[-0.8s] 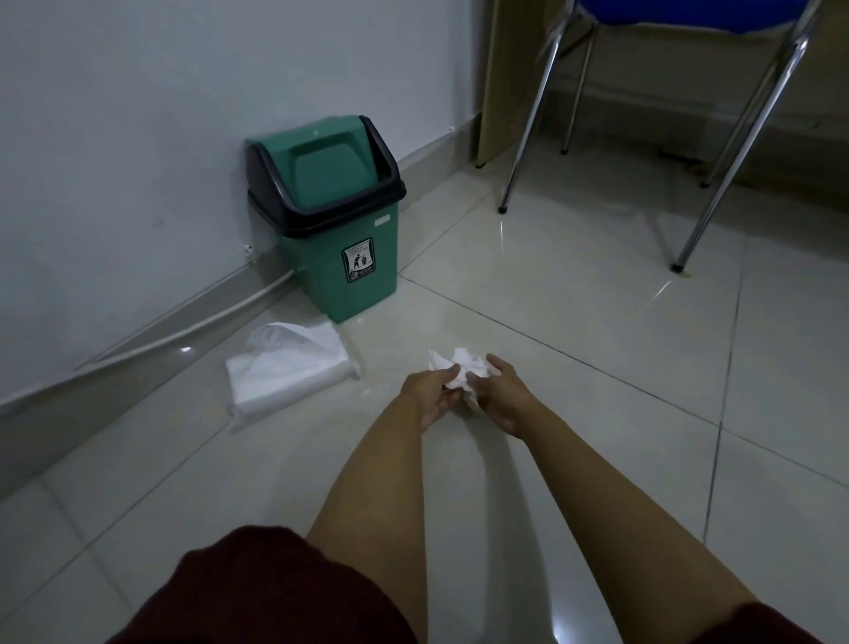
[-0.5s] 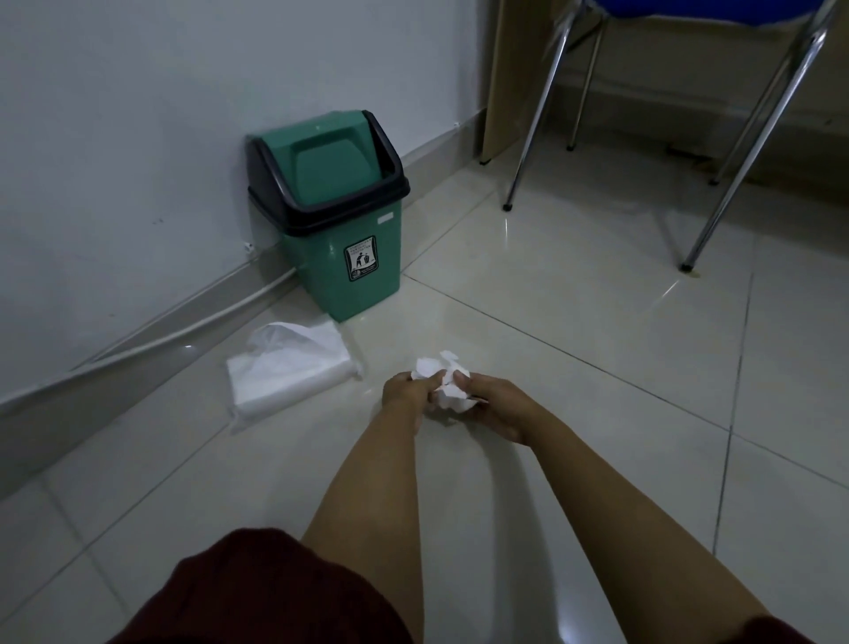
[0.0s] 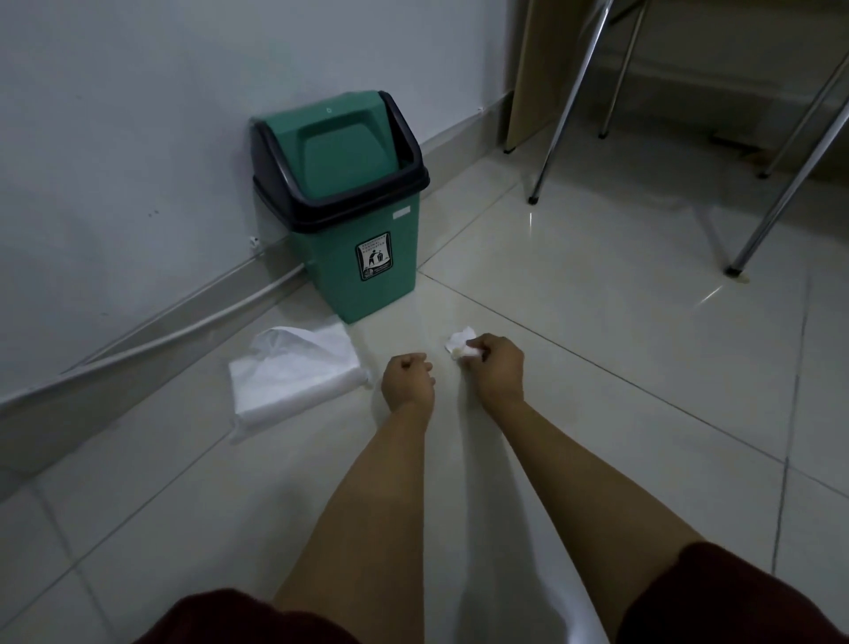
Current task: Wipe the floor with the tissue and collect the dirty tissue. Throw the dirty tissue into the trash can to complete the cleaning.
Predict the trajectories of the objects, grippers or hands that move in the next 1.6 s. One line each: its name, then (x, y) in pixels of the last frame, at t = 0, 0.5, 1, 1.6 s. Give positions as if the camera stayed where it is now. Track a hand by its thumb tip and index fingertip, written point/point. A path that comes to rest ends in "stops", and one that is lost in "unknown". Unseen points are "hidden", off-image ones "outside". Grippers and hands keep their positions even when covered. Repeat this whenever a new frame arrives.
crumpled white tissue: (463, 345) (442, 374) (426, 259) (348, 132)
left hand: (415, 364)/(423, 359) (406, 359)/(414, 351) (369, 220)/(378, 225) (293, 139)/(293, 107)
right hand: (474, 356)/(471, 347) (450, 393)/(448, 388) (439, 258)/(439, 257) (357, 128)/(368, 114)

